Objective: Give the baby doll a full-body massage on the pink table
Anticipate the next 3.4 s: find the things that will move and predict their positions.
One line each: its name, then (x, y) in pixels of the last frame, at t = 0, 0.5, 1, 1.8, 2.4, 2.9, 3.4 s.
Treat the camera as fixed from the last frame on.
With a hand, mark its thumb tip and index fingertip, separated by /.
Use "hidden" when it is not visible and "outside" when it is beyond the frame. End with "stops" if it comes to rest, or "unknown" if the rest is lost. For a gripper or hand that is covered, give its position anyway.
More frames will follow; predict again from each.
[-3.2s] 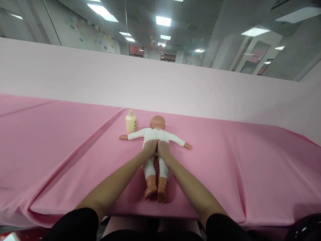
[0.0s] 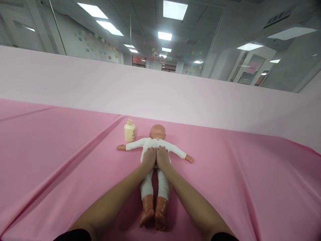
left hand: (154, 154)/(156, 152) (154, 145)/(154, 146) unknown

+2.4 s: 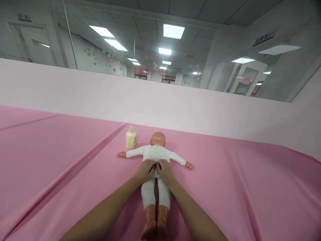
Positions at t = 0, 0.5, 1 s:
left hand: (153, 167)/(156, 166) (156, 161)/(155, 161) (156, 152)/(153, 151)
right hand: (159, 163)/(157, 165) (159, 160)/(159, 161) (159, 152)/(160, 151)

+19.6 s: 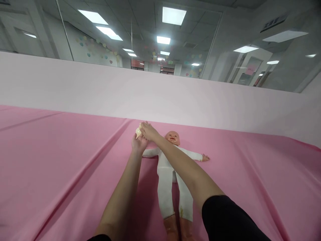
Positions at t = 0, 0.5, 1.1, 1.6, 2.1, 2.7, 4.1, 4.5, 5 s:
left hand: (138, 132)/(146, 128) (135, 129)/(144, 126) (167, 135)/(170, 132) (172, 140)/(171, 135) (171, 140)/(170, 135) (170, 140)/(168, 135) (169, 140)/(169, 135) stops
right hand: (141, 128)/(141, 121) (142, 130)/(143, 123) (169, 134)/(171, 126) (177, 138)/(175, 134) (177, 139)/(176, 134) (179, 139)/(178, 134) (179, 139)/(176, 134) (178, 139)/(175, 134) (180, 138)/(178, 135)

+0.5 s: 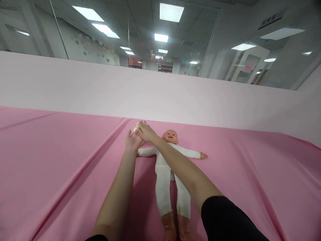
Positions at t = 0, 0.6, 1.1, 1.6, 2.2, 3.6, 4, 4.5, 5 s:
left hand: (132, 128)/(141, 125) (164, 134)/(167, 131) (169, 138)/(168, 133) (168, 139)/(168, 133) (168, 139)/(166, 133) (166, 138)/(166, 133) stops
right hand: (139, 129)/(140, 122) (166, 132)/(168, 125) (175, 137)/(172, 132) (175, 138)/(174, 133) stops

